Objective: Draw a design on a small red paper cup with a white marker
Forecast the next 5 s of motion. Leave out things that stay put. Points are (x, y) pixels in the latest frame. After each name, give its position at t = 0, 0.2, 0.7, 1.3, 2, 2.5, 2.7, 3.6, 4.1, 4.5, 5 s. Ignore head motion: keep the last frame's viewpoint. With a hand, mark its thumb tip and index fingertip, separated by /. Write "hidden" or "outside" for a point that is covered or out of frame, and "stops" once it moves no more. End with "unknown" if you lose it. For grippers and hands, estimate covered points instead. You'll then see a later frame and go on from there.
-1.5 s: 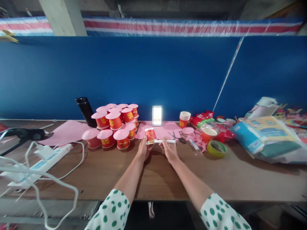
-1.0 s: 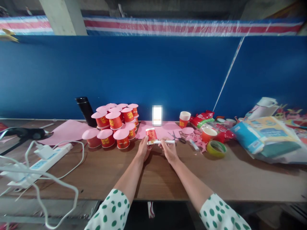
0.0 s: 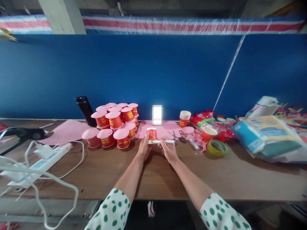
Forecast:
white marker: (164, 141) (164, 141) (164, 142) (163, 142) (164, 141) (164, 141) (163, 141) (166, 134) (162, 135) stops
right hand: (161, 139)/(159, 142) (161, 139)/(159, 142) (161, 139)/(159, 142) (160, 140)/(159, 142) (161, 139)/(159, 142) (161, 139)/(160, 142) (160, 139)/(160, 142) (164, 131)/(163, 134) (159, 135)/(159, 135) stops

